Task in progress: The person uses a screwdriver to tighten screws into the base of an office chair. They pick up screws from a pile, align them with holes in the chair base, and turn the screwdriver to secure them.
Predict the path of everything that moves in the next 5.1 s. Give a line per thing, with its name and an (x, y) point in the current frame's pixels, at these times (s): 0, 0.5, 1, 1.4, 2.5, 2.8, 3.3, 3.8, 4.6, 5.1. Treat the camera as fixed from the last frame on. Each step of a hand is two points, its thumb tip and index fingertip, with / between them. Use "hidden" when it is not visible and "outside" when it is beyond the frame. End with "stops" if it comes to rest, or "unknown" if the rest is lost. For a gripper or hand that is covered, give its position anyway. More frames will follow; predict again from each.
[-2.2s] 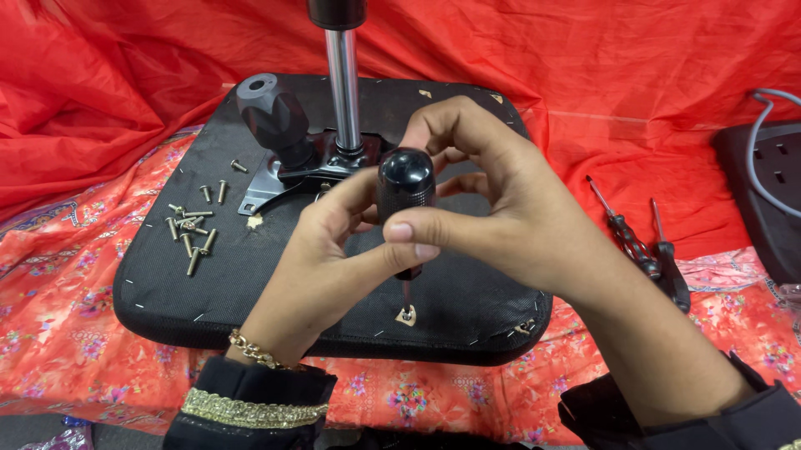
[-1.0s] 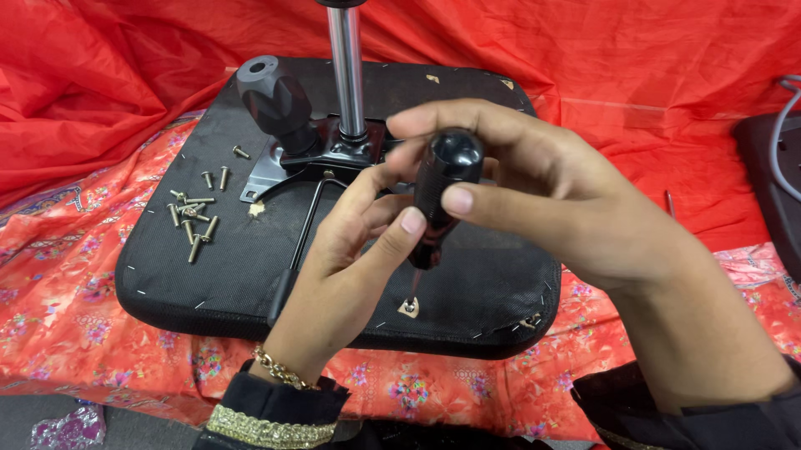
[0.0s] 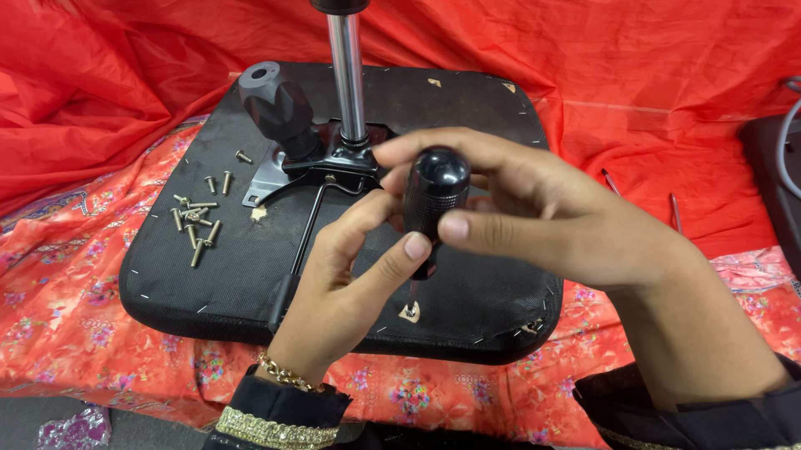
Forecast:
left hand: (428, 240)/(430, 210) (438, 244)/(433, 214) (448, 250)/(426, 192) (450, 249)/(428, 209) (463, 260)/(441, 211) (454, 249)/(430, 193) (458, 244)/(423, 180) (453, 251)/(427, 201) (451, 252)/(435, 208) (455, 257)/(432, 216)
right hand: (445, 230)/(395, 159) (434, 234)/(405, 153) (455, 219)/(426, 160) (437, 220)/(415, 159) (426, 240)/(423, 172) (446, 240)/(427, 162) (450, 233)/(430, 166) (452, 237)/(413, 170) (407, 232)/(427, 139) (401, 247)/(418, 167)

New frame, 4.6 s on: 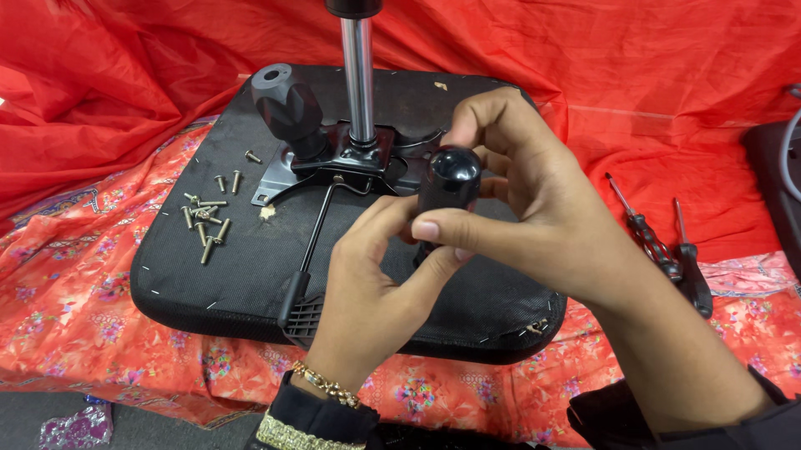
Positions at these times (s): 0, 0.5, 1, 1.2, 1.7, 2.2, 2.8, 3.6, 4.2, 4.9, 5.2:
black-handled screwdriver: (441, 215) (443, 219) (446, 216) (443, 219) (444, 215) (443, 221) (460, 220) (437, 222) (453, 221) stops
left hand: (468, 251)/(452, 209) (471, 256)/(449, 216) (469, 244)/(444, 213) (462, 240)/(447, 207) (458, 238)/(431, 192) (463, 248)/(436, 194) (473, 250)/(454, 203) (469, 244)/(447, 216) (473, 250)/(451, 203) (466, 251)/(448, 199) (472, 244)/(441, 181)
right hand: (426, 230)/(447, 141) (418, 245)/(437, 168) (415, 232)/(439, 161) (452, 224)/(435, 159) (465, 224)/(445, 160) (479, 228)/(444, 158) (482, 230)/(453, 168) (433, 243)/(438, 170) (472, 219)/(448, 159) (461, 227)/(445, 160) (454, 234)/(437, 162)

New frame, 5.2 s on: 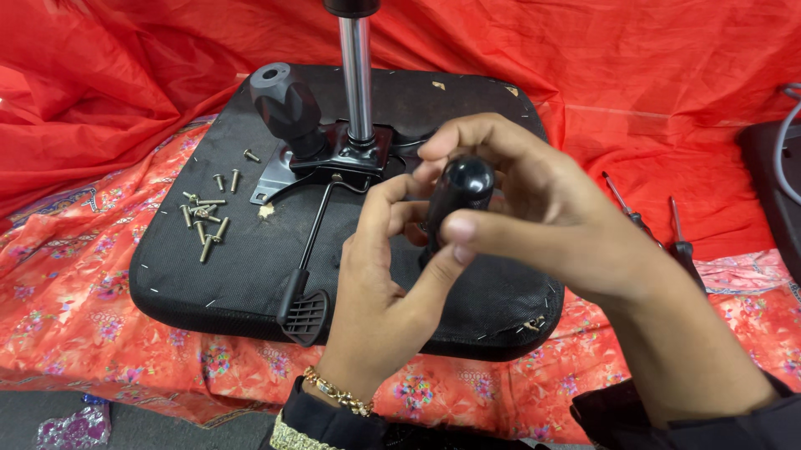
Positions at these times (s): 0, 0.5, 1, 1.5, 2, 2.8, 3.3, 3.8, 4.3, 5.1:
left hand: (469, 241)/(438, 178) (471, 244)/(446, 186) (473, 247)/(444, 198) (480, 243)/(450, 204) (482, 250)/(450, 207) (467, 245)/(440, 193) (469, 251)/(447, 195) (470, 248)/(451, 209) (472, 248)/(438, 204) (470, 257)/(432, 207)
right hand: (450, 231)/(433, 159) (431, 247)/(433, 174) (424, 250)/(429, 178) (418, 235)/(444, 175) (421, 232)/(452, 172) (464, 218)/(433, 163) (466, 238)/(434, 175) (469, 233)/(432, 168) (461, 227)/(440, 169) (425, 239)/(458, 175)

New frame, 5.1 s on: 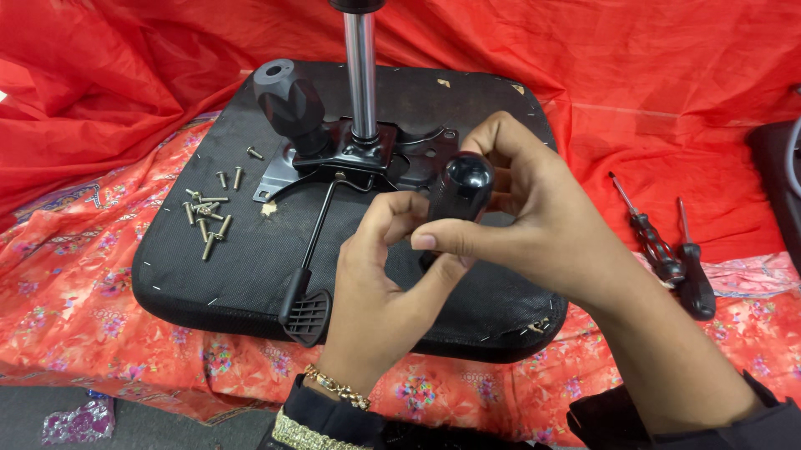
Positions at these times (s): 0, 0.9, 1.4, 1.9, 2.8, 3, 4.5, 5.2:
black-handled screwdriver: (451, 217) (445, 211) (455, 217) (447, 217) (444, 219) (449, 221) (425, 219) (447, 225)
left hand: (470, 255)/(432, 205) (457, 234)/(436, 196) (456, 232)/(443, 207) (444, 234)/(435, 203) (436, 221)/(452, 204) (444, 236)/(451, 200) (448, 237)/(433, 176) (467, 250)/(461, 197)
right hand: (424, 236)/(459, 172) (451, 216)/(433, 153) (466, 208)/(448, 160) (454, 206)/(448, 152) (473, 215)/(457, 150) (444, 212)/(468, 138) (444, 223)/(429, 144) (449, 224)/(435, 170)

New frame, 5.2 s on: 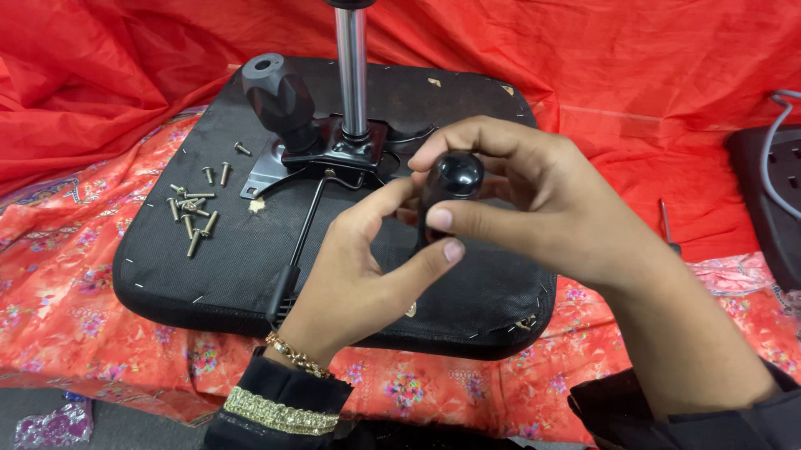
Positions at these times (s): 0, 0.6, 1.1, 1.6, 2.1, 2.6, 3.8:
black-handled screwdriver: (438, 221) (448, 209) (440, 210) (433, 206) (422, 208) stops
left hand: (458, 247)/(452, 194) (457, 247)/(451, 191) (446, 244)/(446, 188) (430, 228)/(436, 180) (419, 217)/(431, 180) (421, 219)/(434, 188) (419, 212)/(446, 181)
right hand: (440, 220)/(426, 167) (435, 220)/(455, 164) (430, 220)/(428, 165) (430, 210)/(431, 161) (420, 202)/(419, 145) (418, 199)/(404, 156) (435, 203)/(419, 158)

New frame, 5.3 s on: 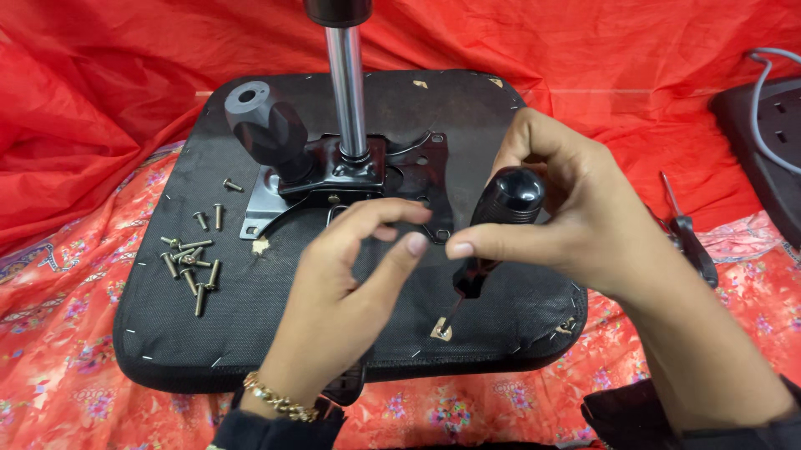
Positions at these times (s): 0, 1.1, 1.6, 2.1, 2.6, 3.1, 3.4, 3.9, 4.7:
black-handled screwdriver: (487, 250) (543, 212) (623, 195) (695, 208) (692, 213) (702, 212) (700, 210) (711, 205) (723, 208)
metal screw: hidden hidden (403, 233) (550, 320) (566, 325) (556, 319) (555, 321) (555, 327) (551, 318)
left hand: (419, 243)/(423, 216) (184, 290)/(181, 281) (412, 243)/(403, 223) (557, 323)/(547, 310) (568, 327)/(560, 322) (563, 323)/(550, 317) stops
right hand: (460, 248)/(505, 192) (597, 172)/(600, 164) (694, 147)/(689, 132) (752, 175)/(770, 150) (721, 187)/(743, 140) (728, 179)/(751, 125) (735, 180)/(757, 131) (754, 178)/(775, 124) (767, 182)/(787, 123)

